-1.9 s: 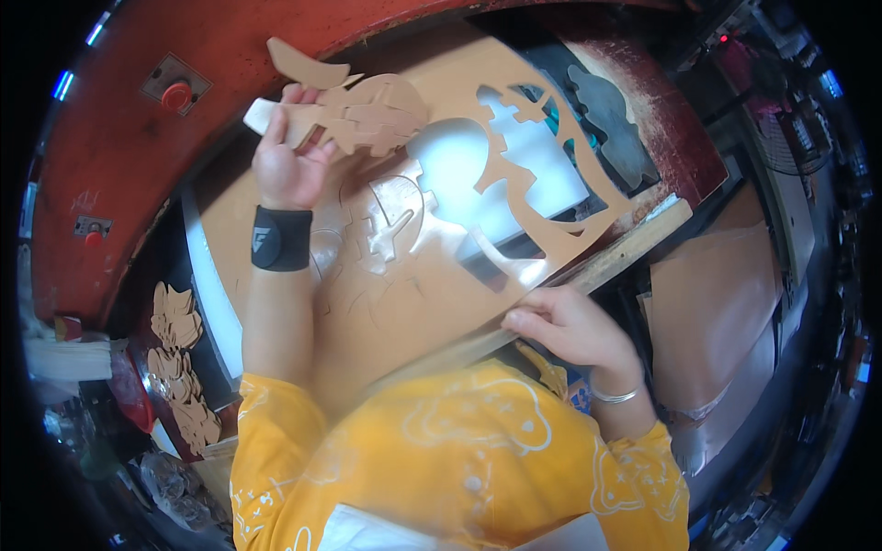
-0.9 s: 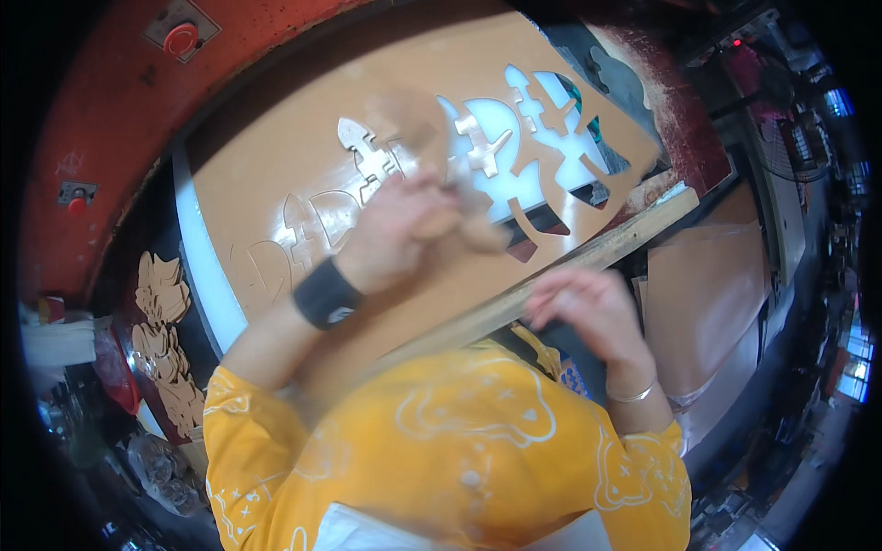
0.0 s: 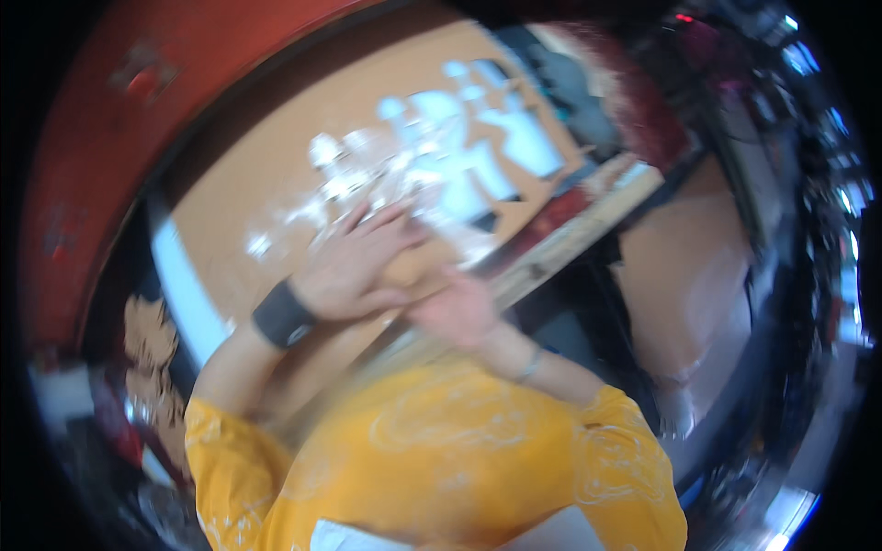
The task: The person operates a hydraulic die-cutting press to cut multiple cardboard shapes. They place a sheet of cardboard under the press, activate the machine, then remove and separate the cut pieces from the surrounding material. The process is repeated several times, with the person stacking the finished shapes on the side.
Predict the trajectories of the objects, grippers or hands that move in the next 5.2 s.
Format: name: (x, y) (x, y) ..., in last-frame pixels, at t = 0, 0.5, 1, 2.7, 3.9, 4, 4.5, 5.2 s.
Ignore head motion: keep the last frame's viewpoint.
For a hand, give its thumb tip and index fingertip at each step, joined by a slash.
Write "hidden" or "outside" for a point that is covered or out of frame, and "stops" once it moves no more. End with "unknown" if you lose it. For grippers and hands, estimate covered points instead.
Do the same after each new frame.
large tan cardboard sheet: (358, 179) (384, 156) (365, 181) (350, 168) (314, 222) (310, 219) (309, 207) (308, 194)
bunch of tan cut shapes: (413, 248) (363, 181) (374, 174) (210, 136) (329, 277) (333, 272) (253, 214) (206, 179)
left hand: (403, 297)/(414, 235) (312, 168)/(334, 166) (349, 174)/(366, 174) (150, 145)/(170, 120) (331, 341)/(329, 291) (327, 327)/(331, 287) (231, 198)/(250, 195) (154, 184)/(167, 169)
right hand: (442, 258)/(403, 248) (408, 268)/(407, 265) (421, 274)/(418, 269) (289, 187)/(300, 174) (357, 301)/(333, 293) (358, 301)/(339, 290) (367, 314)/(376, 318) (270, 202)/(278, 190)

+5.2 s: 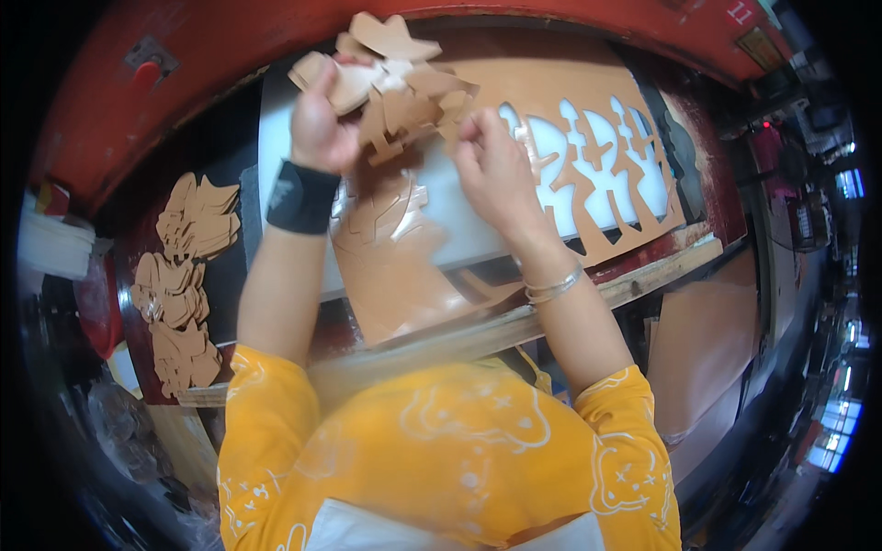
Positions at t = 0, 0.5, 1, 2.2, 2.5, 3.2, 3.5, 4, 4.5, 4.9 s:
large tan cardboard sheet: (503, 152) (483, 166) (483, 166) (467, 154) (456, 138) (456, 138) (456, 138) (456, 138) (491, 165) (529, 164)
bunch of tan cut shapes: (386, 85) (326, 102) (394, 243) (285, 109) (198, 104) (265, 215) (282, 234) (157, 195) (195, 213) (195, 213)
left hand: (322, 58)/(347, 52) (321, 151)/(342, 134) (382, 299)/(397, 272) (223, 90)/(241, 79) (153, 113)/(177, 104) (251, 238)/(264, 214) (265, 243)/(280, 226) (169, 207)/(158, 178) (362, 329)/(324, 287) (243, 349)/(217, 306)
right hand: (459, 139)/(469, 134) (485, 232)/(495, 220) (413, 307)/(388, 296) (371, 183)/(369, 174) (366, 220)/(358, 168) (274, 237)/(275, 113) (297, 226)/(276, 99) (491, 156)/(489, 108) (648, 241)/(655, 204) (698, 238)/(697, 229)

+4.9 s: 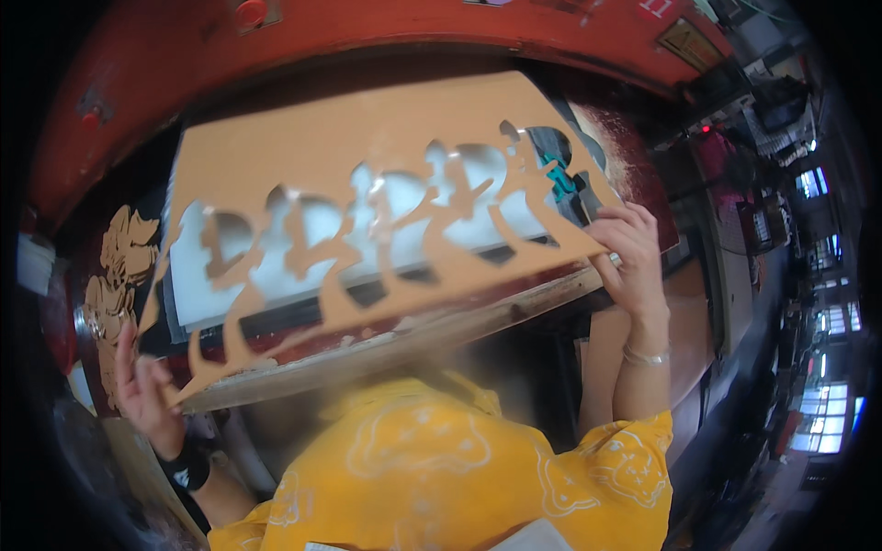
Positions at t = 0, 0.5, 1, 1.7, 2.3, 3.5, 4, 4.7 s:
large tan cardboard sheet: (379, 193) (354, 211) stops
gray metal cutting die: (590, 152) (587, 164) (589, 164) (187, 212) (186, 209) hidden hidden (206, 248)
sliding press table with wooden edge: (400, 344) (400, 344) (400, 344) (400, 344) (400, 344) (353, 317) (344, 316) (306, 365)
left hand: (149, 360)/(133, 324) (266, 388)/(263, 361) (360, 421)/(362, 402) (217, 298)/(209, 276) (212, 290)/(202, 288) (267, 352)/(261, 350) (270, 354)/(265, 354) (215, 324)/(215, 314)
right hand: (591, 254)/(588, 243) (574, 217)/(592, 174) (584, 190)/(591, 150) (215, 267)/(206, 215) (207, 268)/(203, 219) (621, 113)/(649, 115) (377, 364)/(373, 329) (227, 283)/(227, 217)

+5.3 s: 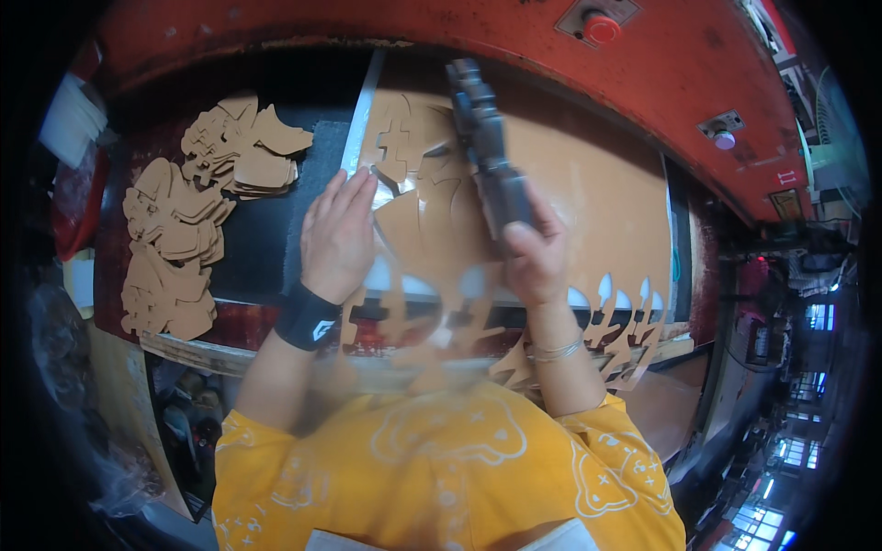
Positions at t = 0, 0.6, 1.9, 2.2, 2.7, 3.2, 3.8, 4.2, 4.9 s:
gray metal cutting die: (489, 152) (502, 168) hidden hidden (496, 188) (589, 183) (571, 190) (556, 222) (556, 222)
sliding press table with wooden edge: (434, 369) (434, 369) (473, 367) (472, 367) (475, 379) (477, 376) (477, 376) (489, 379) (510, 370)
left hand: (363, 213)/(371, 176) (360, 218)/(367, 181) (443, 349)/(434, 345) (441, 353)/(434, 354) (476, 316)/(469, 267) (486, 286)/(466, 203) (479, 276)/(471, 208) (481, 370)/(484, 359) (469, 344)/(457, 343)
right hand: (504, 227)/(505, 173) (472, 250)/(485, 204) (512, 375)/(522, 348) (514, 374)/(525, 346) (482, 244)/(511, 190) (593, 247)/(596, 203) (559, 245)/(574, 215) (725, 232)/(757, 243) (555, 362)/(567, 338)

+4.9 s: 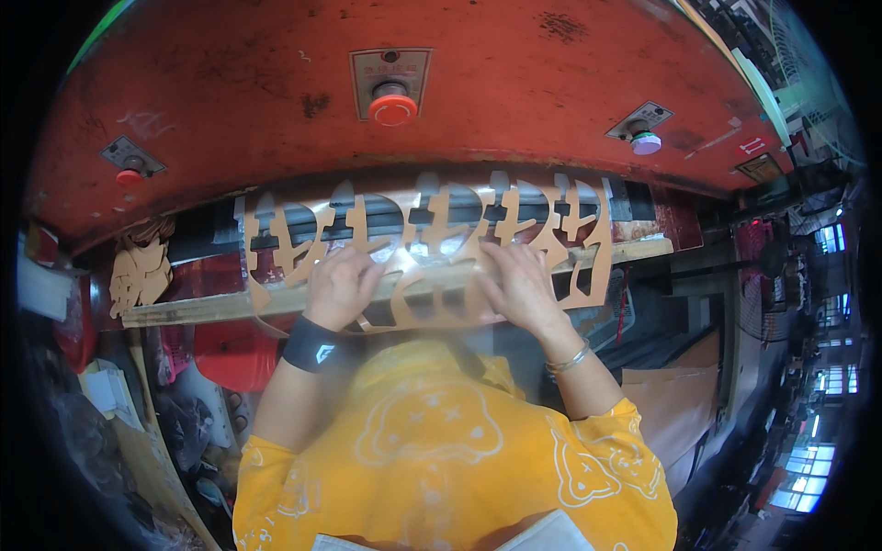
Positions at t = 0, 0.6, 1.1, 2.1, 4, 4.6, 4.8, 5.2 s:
gray metal cutting die: (443, 142) (443, 142) (443, 104) (504, 112) (503, 139) (521, 98) (572, 105) (556, 113)
sliding press table with wooden edge: (420, 282) (419, 278) (416, 250) (416, 250) (448, 284) stops
left hand: (378, 267)/(369, 271) (377, 273)/(373, 269) (391, 159)/(395, 128) (389, 170)/(394, 136) (414, 262)/(394, 266) (450, 182)/(449, 136) stops
right hand: (484, 278)/(487, 248) (493, 264)/(491, 241) (423, 166)/(437, 121) (490, 168)/(496, 137) (543, 231)/(549, 206) (526, 158)/(535, 129) (589, 147)/(583, 131) (547, 176)/(553, 146)

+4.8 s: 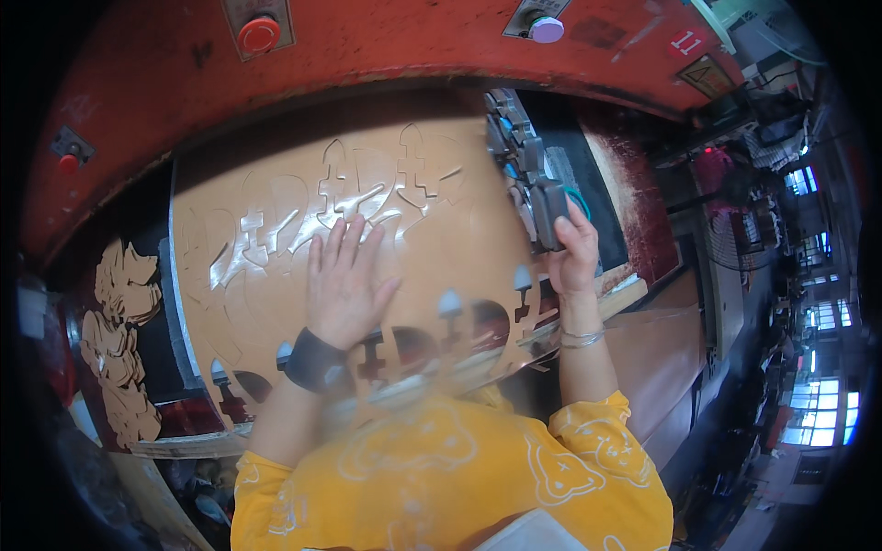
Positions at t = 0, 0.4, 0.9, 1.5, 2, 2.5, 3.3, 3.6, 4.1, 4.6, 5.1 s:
gray metal cutting die: (528, 168) (509, 169) (522, 203) hidden hidden (512, 190) (612, 172) (598, 195) stops
single tan cut shape: (427, 186) hidden hidden hidden hidden hidden hidden hidden (507, 235) (478, 164) outside
sliding press table with wooden edge: (407, 390) (407, 390) (418, 373) (428, 352) (428, 349) (419, 374) (516, 346) stops
left hand: (390, 282)/(378, 228) (388, 282)/(376, 230) (357, 385)/(353, 387) (345, 373)/(340, 365) (342, 374)/(333, 359) (340, 388)/(333, 381) (388, 251)/(404, 217) (489, 258)/(510, 208) (511, 234)/(506, 223) (454, 147)/(472, 144) outside
right hand: (551, 221)/(543, 189) (502, 242)/(507, 205) (596, 164)/(633, 144) (582, 253)/(577, 245) (572, 293)/(567, 293) (518, 237)/(539, 199) (605, 208)/(617, 190) (585, 223)/(593, 205) (556, 231)/(549, 218) (522, 204)/(532, 190) (534, 212)/(533, 208)

